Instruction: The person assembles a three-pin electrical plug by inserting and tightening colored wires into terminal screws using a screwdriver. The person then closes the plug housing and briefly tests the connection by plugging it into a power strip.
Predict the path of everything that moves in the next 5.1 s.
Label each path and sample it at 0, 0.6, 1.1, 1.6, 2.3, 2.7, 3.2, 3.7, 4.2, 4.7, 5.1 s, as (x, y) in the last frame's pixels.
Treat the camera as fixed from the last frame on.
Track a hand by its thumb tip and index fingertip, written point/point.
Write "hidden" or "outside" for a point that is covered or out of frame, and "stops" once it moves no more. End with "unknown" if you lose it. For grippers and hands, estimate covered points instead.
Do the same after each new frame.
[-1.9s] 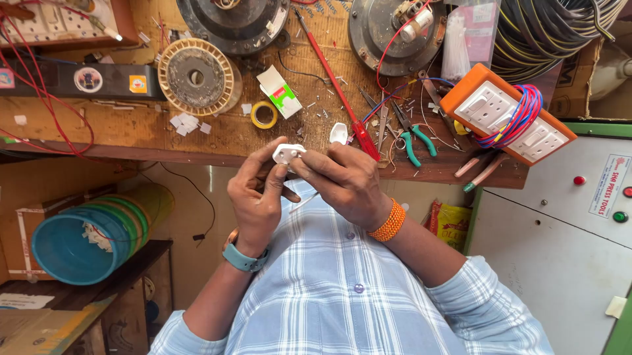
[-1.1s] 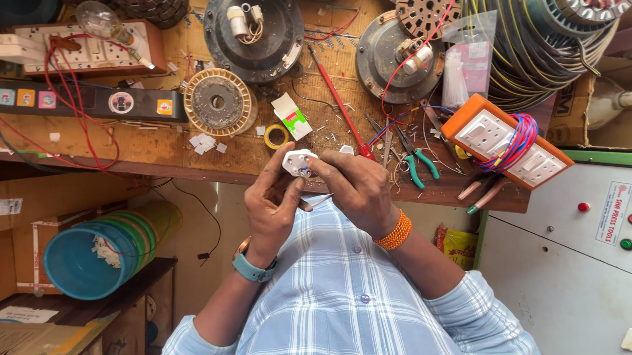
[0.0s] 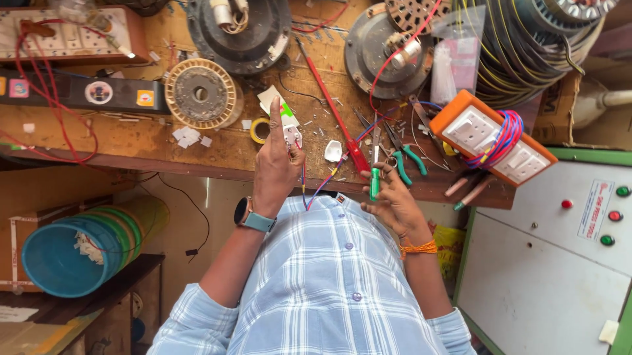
white three-pin plug: (292, 137) (313, 152) (322, 162) (323, 158) (322, 157) (313, 153) (311, 151) (308, 150) (306, 153) (310, 152) (294, 136)
green-handled screwdriver: (375, 176) (386, 171) (357, 190) (345, 186) (336, 185) (327, 173) (330, 173) (332, 172) (335, 174) (337, 175) (388, 147)
red and blue wire cable: (310, 201) (317, 198) (326, 199) (327, 197) (325, 196) (318, 198) (316, 199) (315, 198) (312, 198) (316, 198) (316, 184)
left hand: (298, 149)/(271, 96) (316, 160)/(297, 104) (324, 171)/(328, 137) (324, 171)/(329, 136) (327, 174)/(327, 136) (321, 168)/(308, 112) (315, 167)/(302, 111) (318, 168)/(296, 109) (314, 168)/(301, 121) (309, 165)/(312, 130) (298, 146)/(292, 108)
right hand: (374, 191)/(378, 161) (381, 179)/(402, 155) (345, 193)/(364, 179) (340, 195)/(352, 195) (335, 196)/(344, 190) (329, 188)/(337, 175) (324, 180)/(332, 164) (320, 181)/(336, 165) (318, 188)/(323, 173) (320, 181)/(340, 163) (407, 151)/(399, 143)

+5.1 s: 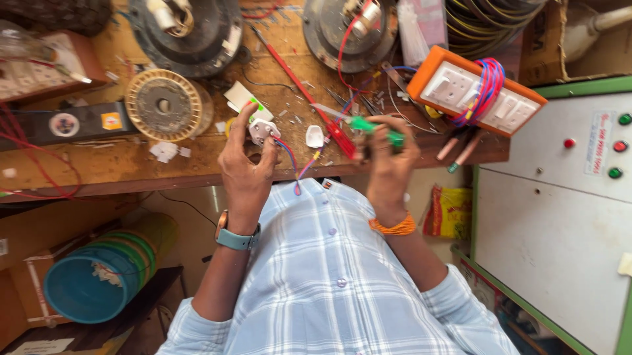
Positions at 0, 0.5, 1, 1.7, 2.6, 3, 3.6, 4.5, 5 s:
white three-pin plug: (263, 131) (297, 147) (264, 157) (258, 156) (243, 155) (239, 159) (233, 168) (234, 167) (241, 167)
green-handled screwdriver: (360, 124) (317, 136) (290, 157) (295, 180) (280, 182) (279, 184) (265, 193) (298, 187) (298, 191)
red and blue wire cable: (295, 176) (311, 185) (280, 168) (277, 190) (277, 188) (295, 167) (288, 173) (276, 192) (277, 194)
left hand: (270, 141)/(254, 104) (301, 165)/(297, 131) (235, 140)/(264, 143) (244, 129)/(272, 153) (212, 132)/(260, 153) (200, 138)/(256, 154) (198, 149)/(250, 165) (189, 143)/(253, 159) (204, 139)/(260, 161)
right hand: (379, 125)/(371, 117) (327, 149)/(328, 127) (299, 150)/(279, 142) (297, 188)/(296, 168) (285, 196)/(287, 177) (282, 197)/(284, 179) (279, 212)/(270, 186) (290, 196)/(293, 177) (292, 195)/(294, 180)

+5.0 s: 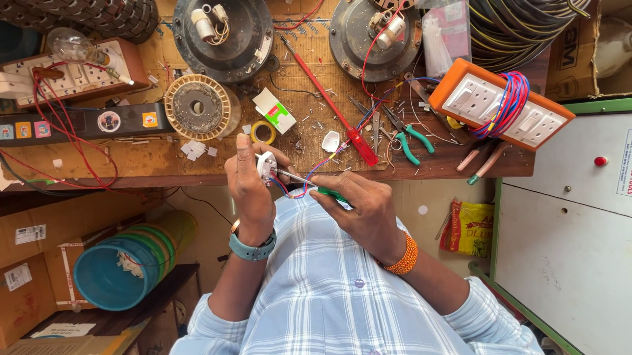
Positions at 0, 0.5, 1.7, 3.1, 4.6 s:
white three-pin plug: (266, 166) (265, 165) (271, 137) (247, 142) (276, 135)
green-handled screwdriver: (319, 188) (305, 187) (364, 101) (375, 97) (375, 97)
red and blue wire cable: (297, 193) (297, 188) (311, 176) (298, 151) (299, 138)
left hand: (235, 138)/(284, 161) (236, 138)/(282, 164) (259, 132)/(270, 116) (263, 150)/(254, 124) (291, 151)/(281, 135)
right hand: (312, 194)/(315, 180) (306, 201)/(309, 181) (371, 105)/(368, 91) (310, 159)/(307, 143) (305, 129)/(296, 147)

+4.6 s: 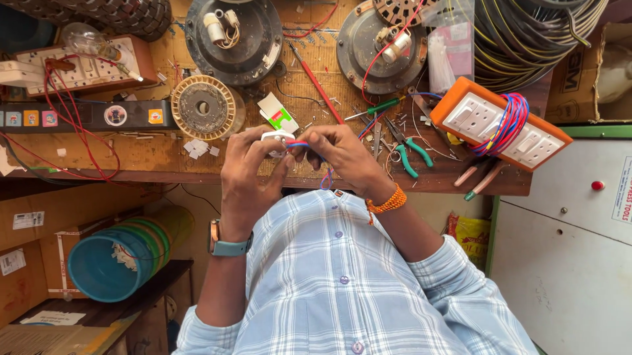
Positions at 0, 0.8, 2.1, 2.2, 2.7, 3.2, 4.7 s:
white three-pin plug: (278, 141) (312, 160) (293, 111) (297, 111) (293, 118) (275, 129) (285, 158)
red and blue wire cable: (299, 145) (328, 154) (315, 106) (316, 106) (311, 120) (309, 131) (300, 154)
left hand: (291, 157)/(282, 141) (308, 180)/(311, 162) (287, 109)/(285, 77) (293, 118)/(295, 89) (282, 123)/(261, 67) (260, 122)/(252, 83) (300, 162)/(300, 141)
right hand: (306, 137)/(296, 153) (330, 154)/(323, 153) (322, 119)/(325, 106) (333, 108)/(325, 98) (315, 123)/(308, 120) (301, 136)/(305, 130) (298, 152)/(302, 143)

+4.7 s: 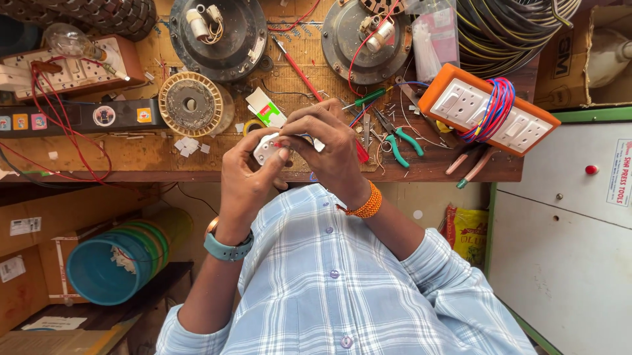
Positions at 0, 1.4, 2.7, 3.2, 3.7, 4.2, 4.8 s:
white three-pin plug: (270, 149) (189, 174) (138, 200) (207, 187) (213, 181) (210, 173) (224, 181)
red and blue wire cable: (284, 144) (267, 178) (208, 169) (247, 170) (266, 199) (253, 168) (255, 178)
left hand: (286, 152)/(285, 132) (202, 171)/(195, 151) (155, 193)/(132, 179) (215, 194)/(184, 171) (219, 187)/(210, 168) (211, 181)/(210, 156) (224, 186)/(227, 162)
right hand: (282, 142)/(285, 133) (329, 144)/(326, 136) (242, 175)/(230, 166) (242, 180)/(228, 165) (236, 179)/(225, 168) (255, 174)/(236, 155) (260, 172)/(253, 176)

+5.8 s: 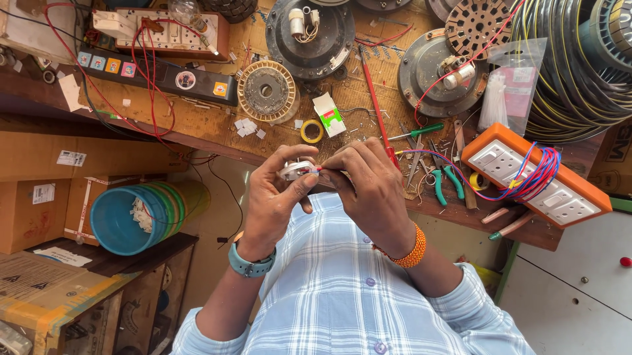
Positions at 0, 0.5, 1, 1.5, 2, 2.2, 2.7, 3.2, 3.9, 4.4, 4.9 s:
white three-pin plug: (297, 170) (309, 167) (313, 173) (316, 178) (315, 176) (314, 171) (309, 181) (305, 194) (308, 193) (301, 197) (305, 182)
red and blue wire cable: (320, 169) (338, 187) (430, 152) (345, 196) (341, 205) (340, 205) (336, 206) (332, 209) (345, 198) (365, 168) (325, 202)
left hand: (317, 177)/(315, 153) (335, 175)/(332, 148) (344, 196)/(360, 155) (316, 188)/(320, 157) (328, 188)/(309, 139) (331, 174)/(305, 130) (313, 189)/(305, 159) (315, 201)/(309, 174) (312, 193)/(307, 169) (308, 201)/(312, 188) (308, 182)/(313, 172)
right hand: (324, 172)/(330, 167) (341, 171)/(336, 169) (322, 187)/(327, 182) (342, 178)/(344, 169) (337, 191)/(340, 186) (337, 185)/(341, 179) (333, 189)/(335, 181) (332, 200)/(335, 192) (327, 201)/(334, 194) (325, 204)/(331, 198) (329, 188)/(331, 184)

